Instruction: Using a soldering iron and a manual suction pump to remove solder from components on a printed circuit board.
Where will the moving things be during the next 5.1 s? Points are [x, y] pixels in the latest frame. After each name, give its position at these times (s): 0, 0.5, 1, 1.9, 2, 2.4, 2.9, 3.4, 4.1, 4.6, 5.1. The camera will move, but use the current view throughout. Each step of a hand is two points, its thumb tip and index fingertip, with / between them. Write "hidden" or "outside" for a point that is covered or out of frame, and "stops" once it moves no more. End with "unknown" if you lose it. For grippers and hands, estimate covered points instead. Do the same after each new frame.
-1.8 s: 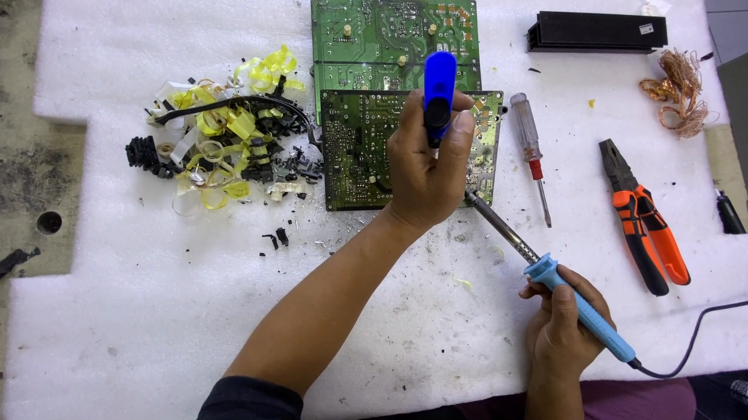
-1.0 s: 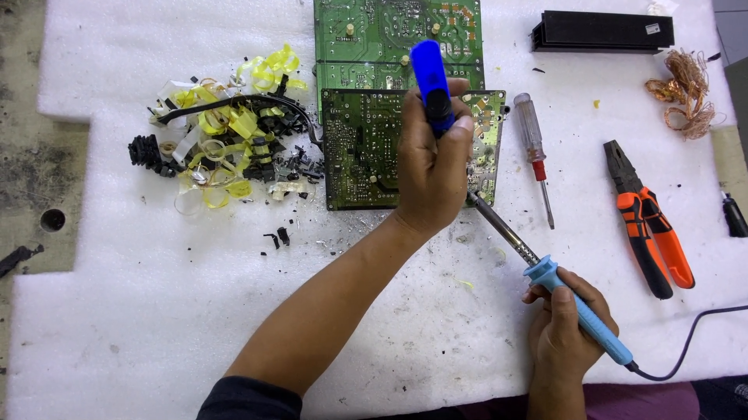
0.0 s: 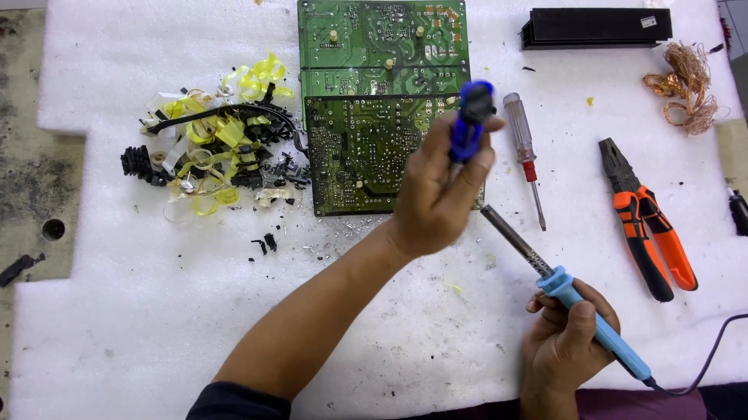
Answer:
blue and silver desoldering pump: [465, 142] [409, 117] [397, 107] [353, 109] [351, 111] [365, 113] [443, 72] [422, 121] [445, 128] [452, 133] [455, 139]
light blue soldering iron: [559, 285] [542, 282] [558, 276] [546, 271] [542, 272] [554, 269] [702, 163] [622, 155] [605, 156] [602, 154] [598, 155]
left hand: [491, 159]/[490, 144] [408, 93]/[430, 80] [397, 90]/[420, 80] [351, 94]/[377, 87] [349, 94]/[373, 89] [373, 109]/[382, 82] [462, 67]/[451, 13] [443, 119]/[431, 76] [466, 130]/[460, 109] [475, 135]/[465, 107] [478, 142]/[468, 111]
right hand: [585, 301]/[575, 283] [563, 300]/[560, 281] [581, 296]/[579, 279] [572, 288]/[565, 271] [570, 288]/[559, 270] [582, 283]/[571, 268] outside/[725, 153] [655, 139]/[634, 140] [638, 137]/[616, 141] [635, 137]/[612, 141] [624, 137]/[603, 140]

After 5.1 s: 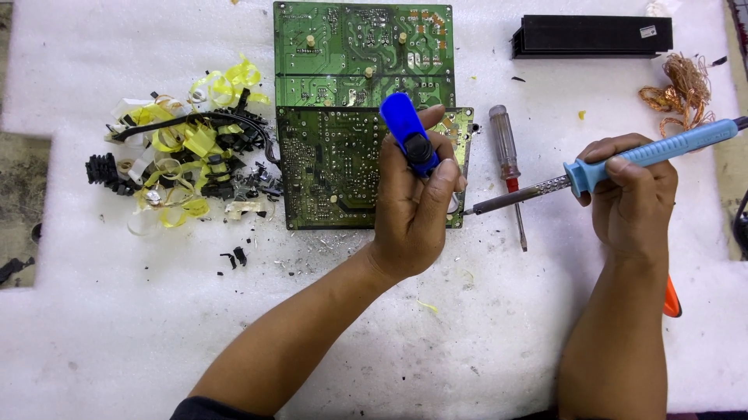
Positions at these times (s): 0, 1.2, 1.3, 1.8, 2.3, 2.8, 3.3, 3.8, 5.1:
blue and silver desoldering pump: [424, 163] [438, 174] [439, 175] [440, 177] [443, 180] [445, 186] [446, 187] [447, 189] [369, 159]
light blue soldering iron: [583, 176] [571, 156] [570, 156] [571, 157] [571, 160] [571, 161] [570, 164] [572, 165] [593, 167]
left hand: [448, 168]/[439, 134] [460, 180]/[457, 131] [459, 179]/[455, 131] [462, 182]/[458, 136] [464, 185]/[462, 135] [466, 190]/[460, 149] [466, 192]/[461, 142] [466, 195]/[463, 144] [331, 117]/[392, 173]
right hand: [610, 160]/[589, 161] [591, 141]/[577, 139] [590, 141]/[577, 136] [589, 142]/[573, 139] [591, 147]/[573, 143] [592, 148]/[577, 142] [592, 155]/[577, 147] [592, 156]/[578, 150] [619, 150]/[606, 155]

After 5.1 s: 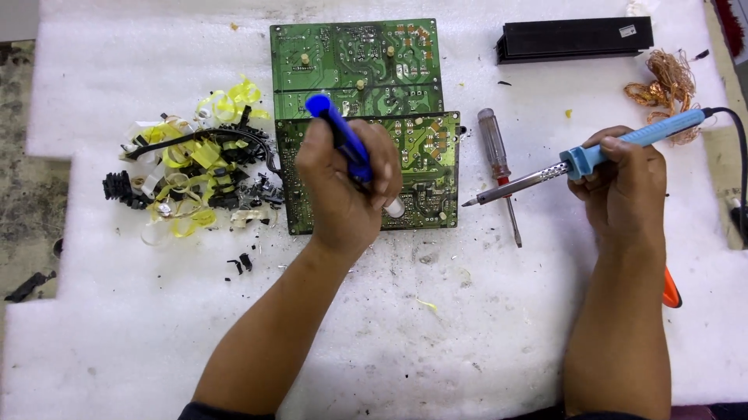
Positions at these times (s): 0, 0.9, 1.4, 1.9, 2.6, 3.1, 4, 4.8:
blue and silver desoldering pump: [356, 161] [339, 134] [360, 151] [363, 153] [371, 145] [389, 155] stops
light blue soldering iron: [580, 162] [598, 134] [521, 178] [519, 186] [656, 186] [590, 183] [580, 177] [575, 175]
left hand: [320, 125]/[379, 173] [307, 111]/[317, 83] [307, 126]/[326, 107] [314, 128]/[330, 108] [387, 142]/[383, 106] [410, 156]/[400, 126] [412, 155]/[397, 127] [408, 155]/[384, 106]
right hand: [603, 145]/[591, 150] [648, 136]/[625, 112] [457, 216]/[502, 205] [465, 209]/[501, 214] outside/[691, 180] [652, 164]/[611, 166] [636, 158]/[599, 163] [617, 157]/[593, 161]

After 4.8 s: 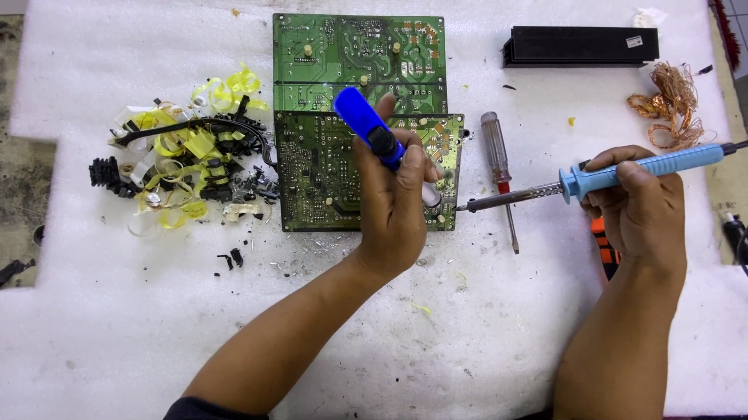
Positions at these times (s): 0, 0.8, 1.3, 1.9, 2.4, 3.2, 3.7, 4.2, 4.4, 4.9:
blue and silver desoldering pump: [392, 154] [404, 163] [407, 167] [408, 169] [411, 172] [411, 173] [412, 175] [417, 178] [438, 192] [341, 155]
light blue soldering iron: [576, 183] [571, 177] [573, 183] [571, 182] [569, 183] [566, 180] [563, 180] [574, 181] [612, 174] [598, 178]
left hand: [412, 154]/[389, 103] [418, 161]/[412, 120] [424, 167]/[420, 126] [426, 169]/[425, 129] [429, 173]/[429, 136] [429, 175]/[430, 137] [429, 176]/[431, 138] [436, 182]/[439, 144] [459, 197]/[458, 159] [264, 135]/[365, 192]
right hand: [619, 167]/[595, 170] [606, 158]/[583, 164] [609, 165]/[586, 169] [605, 164]/[583, 170] [603, 159]/[584, 170] [598, 160]/[582, 174] [593, 157]/[580, 176] [606, 158]/[590, 172] [657, 151]/[638, 169] [651, 152]/[614, 162]

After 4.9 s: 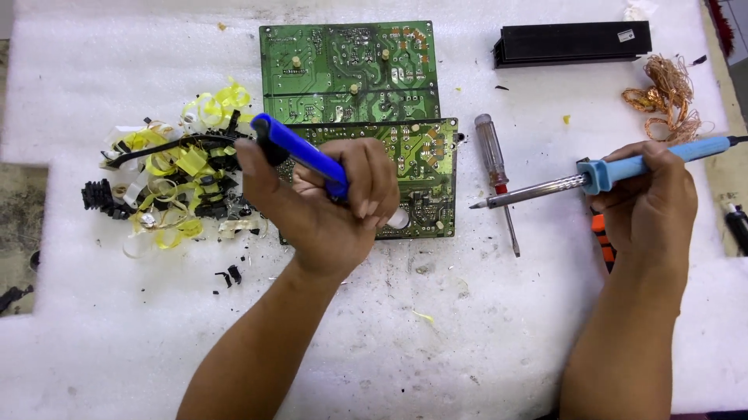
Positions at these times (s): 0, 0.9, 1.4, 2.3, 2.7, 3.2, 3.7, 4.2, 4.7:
blue and silver desoldering pump: [331, 175] [377, 163] [387, 170] [405, 186] [406, 188] [407, 190] [432, 200] [348, 182] [369, 165]
light blue soldering iron: [596, 176] [575, 180] [572, 183] [572, 188] [575, 195] [574, 194] [604, 185] [581, 182] [575, 181]
left hand: [250, 161]/[358, 211] [374, 159]/[399, 144] [390, 169]/[410, 150] [419, 195]/[423, 157] [422, 198]/[426, 157] [424, 202]/[427, 162] [449, 209]/[451, 175] [304, 162]/[374, 214] [371, 161]/[380, 132]
right hand: [649, 149]/[611, 160] [622, 154]/[590, 170] [612, 157]/[592, 169] [602, 169]/[585, 172] [608, 186]/[589, 178] [608, 182]/[591, 177] [651, 163]/[626, 171] [633, 149]/[595, 169] [625, 146]/[590, 169]

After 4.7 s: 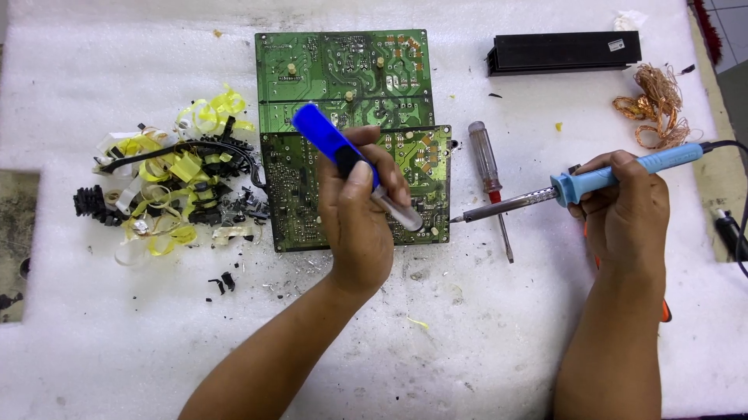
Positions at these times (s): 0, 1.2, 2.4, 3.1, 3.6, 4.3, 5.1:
blue and silver desoldering pump: [363, 173] [387, 178] [413, 201] [337, 180] [312, 150] [315, 135] [314, 142]
light blue soldering iron: [568, 188] [566, 200] [575, 210] [626, 168] [602, 177] [580, 164] [563, 180]
left hand: [365, 169]/[375, 140] [407, 181]/[395, 138] [434, 208]/[422, 160] [261, 175]/[364, 207] [307, 126]/[324, 122] [329, 128]/[312, 90] [331, 135]/[312, 97]
right hand: [617, 154]/[583, 176] [598, 181]/[584, 184] [610, 192]/[601, 196] [673, 176]/[660, 160] [660, 147]/[619, 162] [593, 166]/[603, 153] [584, 152]/[575, 168]

